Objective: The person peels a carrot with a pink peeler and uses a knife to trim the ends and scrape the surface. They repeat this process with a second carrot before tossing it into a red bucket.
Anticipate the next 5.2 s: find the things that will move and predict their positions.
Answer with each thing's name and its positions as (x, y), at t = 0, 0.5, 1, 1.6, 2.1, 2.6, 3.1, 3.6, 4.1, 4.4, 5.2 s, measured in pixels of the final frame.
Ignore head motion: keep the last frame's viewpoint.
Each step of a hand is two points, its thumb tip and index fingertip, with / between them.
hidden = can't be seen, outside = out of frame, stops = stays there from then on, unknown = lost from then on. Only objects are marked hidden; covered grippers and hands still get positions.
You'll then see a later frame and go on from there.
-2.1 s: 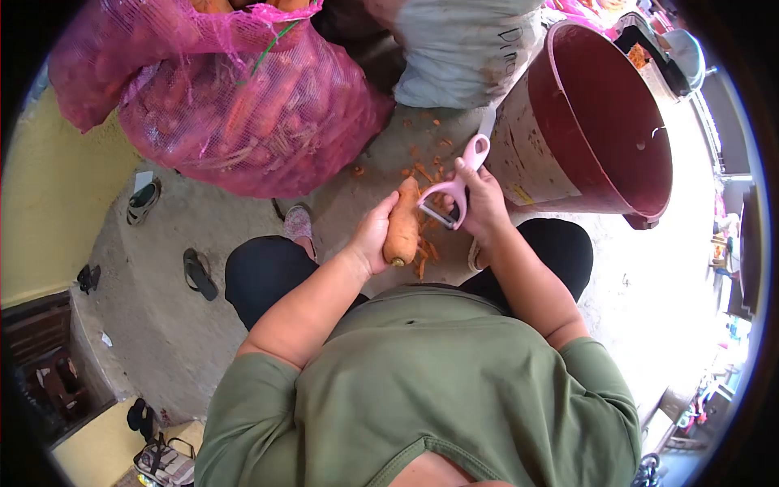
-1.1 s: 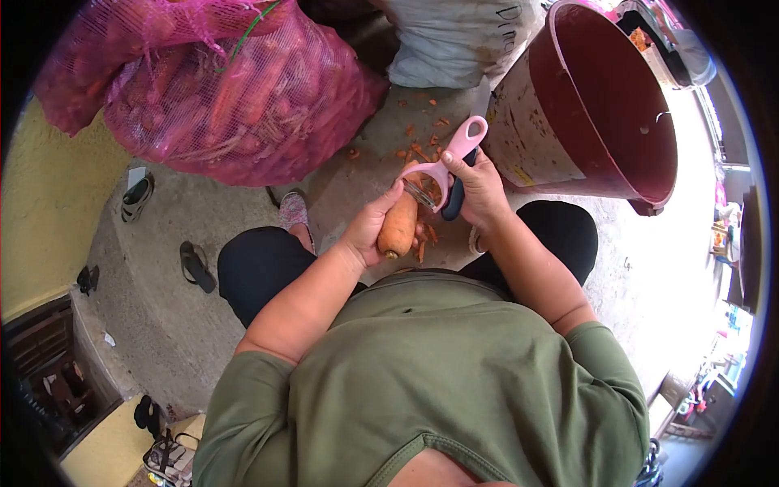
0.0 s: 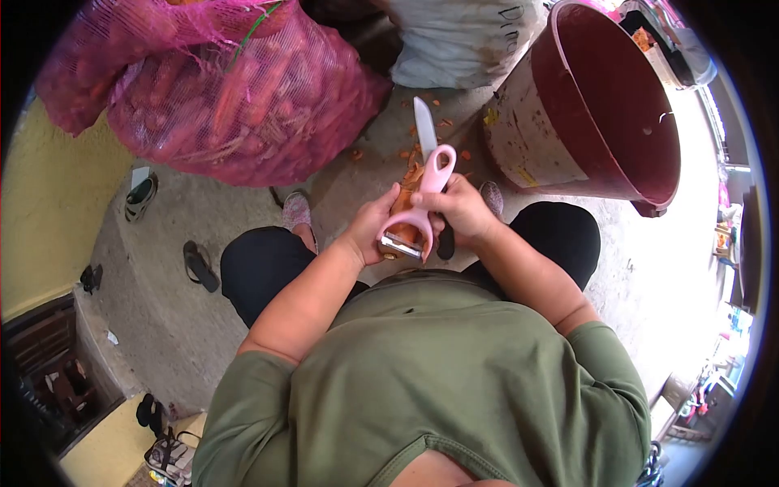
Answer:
short carrot: (403, 219) (407, 223) (401, 225) (408, 240) (406, 223) (406, 228) (412, 230) (411, 230) (404, 232) stops
pink peeler: (420, 205) (446, 160) (438, 176) (453, 171) (461, 158) (436, 182) (467, 148) (468, 152) (421, 215) (449, 166) (430, 187)
dark-handled knife: (433, 168) (467, 141) (457, 151) (474, 159) (488, 136) (457, 152) (489, 142) (488, 143) (434, 177) (472, 147) (450, 156)
left hand: (401, 182)/(432, 202) (397, 190)/(427, 207) (395, 191)/(421, 206) (396, 214)/(421, 220) (395, 189)/(424, 203) (399, 198)/(427, 214) (401, 206)/(428, 221) (400, 204)/(429, 218) (402, 192)/(431, 205) (396, 197)/(421, 210) (398, 194)/(421, 206)
right hand: (417, 203)/(415, 198) (448, 150)/(450, 152) (439, 162)/(442, 166) (457, 155)/(457, 162) (467, 145)/(462, 145) (436, 172)/(439, 173) (471, 136)/(470, 141) (471, 139)/(471, 146) (420, 204)/(422, 207) (454, 150)/(450, 152) (433, 172)/(431, 176)

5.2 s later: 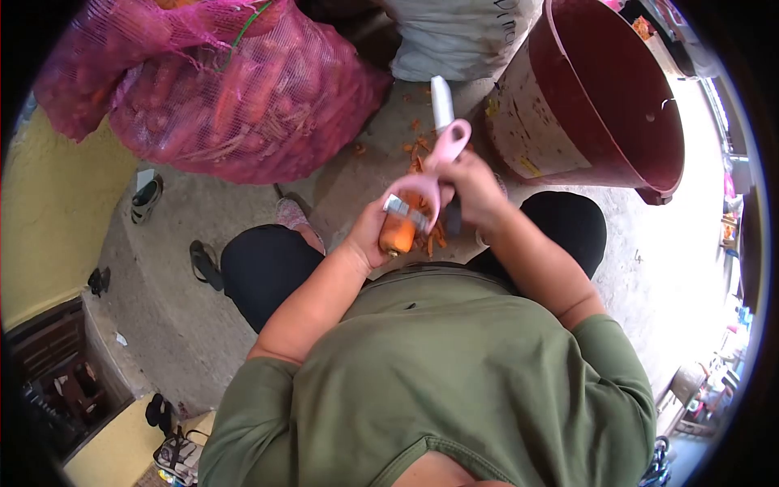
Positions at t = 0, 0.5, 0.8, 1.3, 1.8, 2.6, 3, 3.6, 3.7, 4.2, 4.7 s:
short carrot: (400, 223) (400, 218) (405, 224) (400, 230) (400, 230) (407, 227) (405, 231) (411, 229) (402, 224) (402, 221) (420, 208)
pink peeler: (427, 175) (454, 141) (475, 128) (425, 188) (410, 211) (469, 135) (434, 164) (459, 139) (473, 134) (412, 203) (481, 138)
dark-handled knife: (447, 144) (476, 130) (494, 126) (443, 157) (419, 171) (489, 128) (454, 141) (481, 132) (493, 130) (421, 169) (506, 128)
left hand: (397, 184)/(420, 196) (392, 187)/(421, 198) (399, 195)/(427, 208) (402, 192)/(431, 207) (397, 188)/(428, 204) (400, 198)/(427, 204) (400, 198)/(427, 210) (404, 201)/(431, 215) (394, 191)/(423, 207) (398, 181)/(428, 195) (416, 178)/(442, 191)
right hand: (429, 160)/(429, 165) (458, 127)/(456, 133) (477, 119)/(475, 123) (429, 176)/(426, 174) (403, 212)/(406, 211) (466, 126)/(468, 130) (433, 152)/(439, 156) (458, 129)/(460, 133) (472, 123)/(473, 128) (409, 195)/(412, 194) (487, 128)/(484, 133)

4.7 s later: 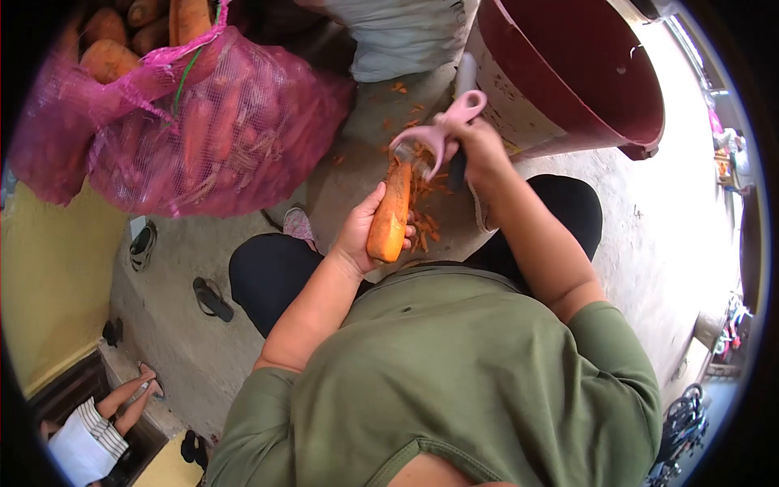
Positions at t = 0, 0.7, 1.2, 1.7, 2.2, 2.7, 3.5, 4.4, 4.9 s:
pink peeler: (438, 131) (423, 168) (442, 132) (458, 122) (447, 124) (432, 136) (402, 193) (402, 188) (428, 133)
dark-handled knife: (461, 116) (439, 140) (464, 117) (477, 111) (466, 111) (451, 119) (410, 151) (408, 147) (446, 120)
right hand: (441, 120)/(440, 125) (412, 169)/(416, 169) (444, 115)/(444, 118) (457, 106)/(456, 112) (443, 110)/(445, 114) (428, 121)/(431, 127) (393, 180)/(401, 182) (392, 178)/(399, 178) (424, 118)/(428, 122)

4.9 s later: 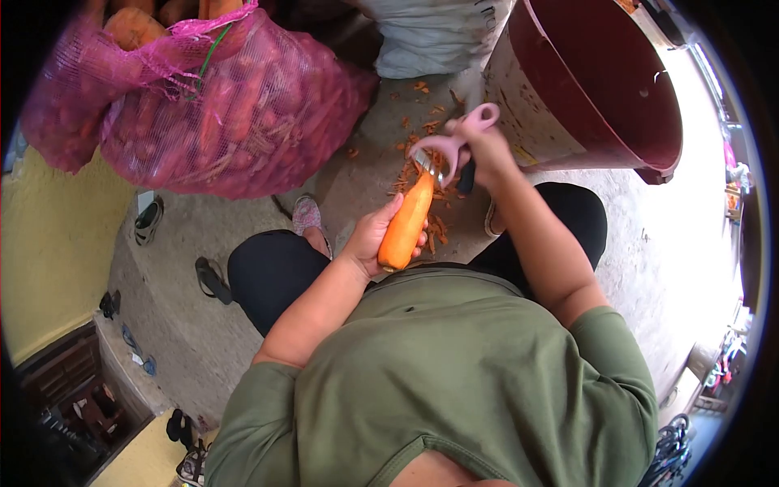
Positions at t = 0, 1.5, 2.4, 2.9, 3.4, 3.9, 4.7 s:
short carrot: (407, 223) (384, 201) (389, 201) (405, 213) (389, 198) (386, 196) (365, 193)
pink peeler: (454, 140) (437, 189) (422, 211) (428, 216) (437, 190) (425, 203) (431, 199)
dark-handled knife: (472, 129) (416, 171) (407, 185) (425, 180) (425, 171) (412, 193) (420, 202)
left hand: (394, 194)/(423, 206) (398, 212)/(392, 183) (376, 182)/(398, 179) (406, 206)/(412, 196) (414, 213)/(405, 193) (402, 209)/(388, 190) (383, 196)/(375, 191)
right hand: (452, 124)/(455, 129) (438, 198)/(438, 189) (401, 211)/(408, 215) (416, 184)/(418, 200) (419, 191)/(429, 204) (426, 209)/(438, 204) (426, 210)/(436, 212)

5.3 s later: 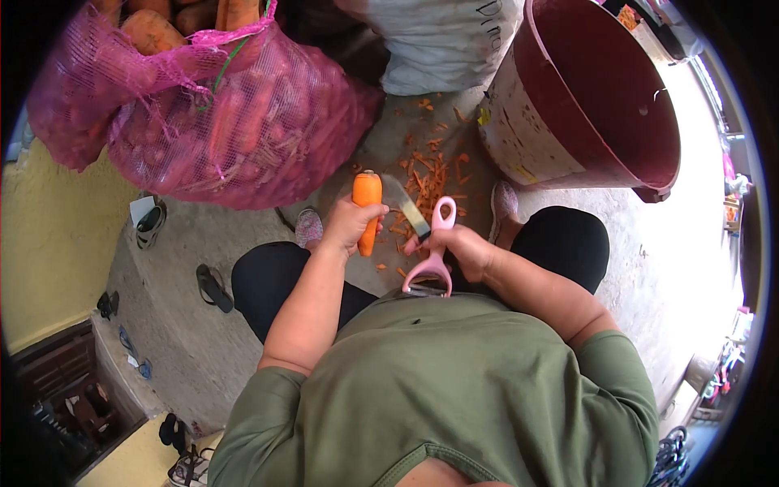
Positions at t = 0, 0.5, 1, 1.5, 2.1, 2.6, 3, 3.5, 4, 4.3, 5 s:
short carrot: (366, 209) (386, 204) (391, 207) (396, 217) (386, 210) (387, 217) (552, 78) hidden hidden hidden hidden
large cracked carrot: (240, 13) (240, 13) (240, 13) (240, 13) (240, 13) (240, 13) (240, 13) outside outside (389, 219) (399, 226)
pink peeler: (436, 247) (439, 217) (433, 214) (428, 212) (447, 217) (452, 196) (450, 194) (449, 193) (450, 181) (479, 164) (481, 148)
dark-handled knife: (421, 230) (421, 208) (417, 205) (419, 205) (435, 209) (444, 190) (437, 191) (435, 186) (459, 151) (507, 143) (511, 138)
left hand: (386, 208)/(379, 202) (401, 218)/(395, 206) (401, 221)/(396, 207) (413, 231)/(406, 222) (401, 216)/(398, 198) (375, 177)/(401, 193) (542, 40)/(519, 27) outside unknown
right hand: (426, 237)/(416, 243) (431, 225)/(444, 219) (426, 220)/(440, 216) (426, 220)/(438, 217) (434, 219)/(448, 216) (440, 207)/(447, 212) (436, 206)/(445, 213) (438, 204)/(446, 210) (445, 168)/(451, 180) (503, 129)/(490, 148) (488, 128)/(491, 135)

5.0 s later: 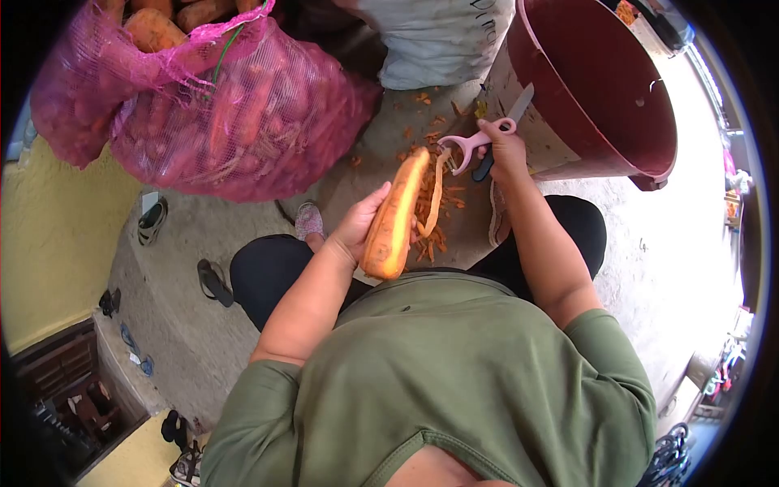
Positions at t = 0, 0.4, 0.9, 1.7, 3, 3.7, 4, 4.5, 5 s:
large cracked carrot: (396, 217) (395, 216) (390, 220) (386, 230) (381, 219) (383, 225) (393, 226) (388, 228) (388, 217)
pink peeler: (475, 141) (410, 212) (407, 213) (432, 149) (421, 181) (394, 218) (464, 141) (395, 216) (476, 129)
dark-handled knife: (504, 131) (432, 160) (430, 165) (460, 130) (447, 146) (414, 166) (492, 122) (413, 169) (505, 118)
left hand: (385, 182)/(415, 199) (390, 179)/(422, 191) (385, 183)/(416, 194) (378, 192)/(410, 202) (374, 185)/(399, 197) (385, 188)/(409, 203) (389, 197)/(412, 211) (392, 190)/(409, 205) (381, 191)/(408, 202)
right hand: (481, 121)/(484, 128) (411, 181)/(415, 183) (411, 180)/(414, 184) (438, 125)/(443, 129) (424, 152)/(428, 157) (389, 189)/(397, 190) (465, 123)/(470, 126) (390, 187)/(398, 190) (478, 111)/(483, 115)

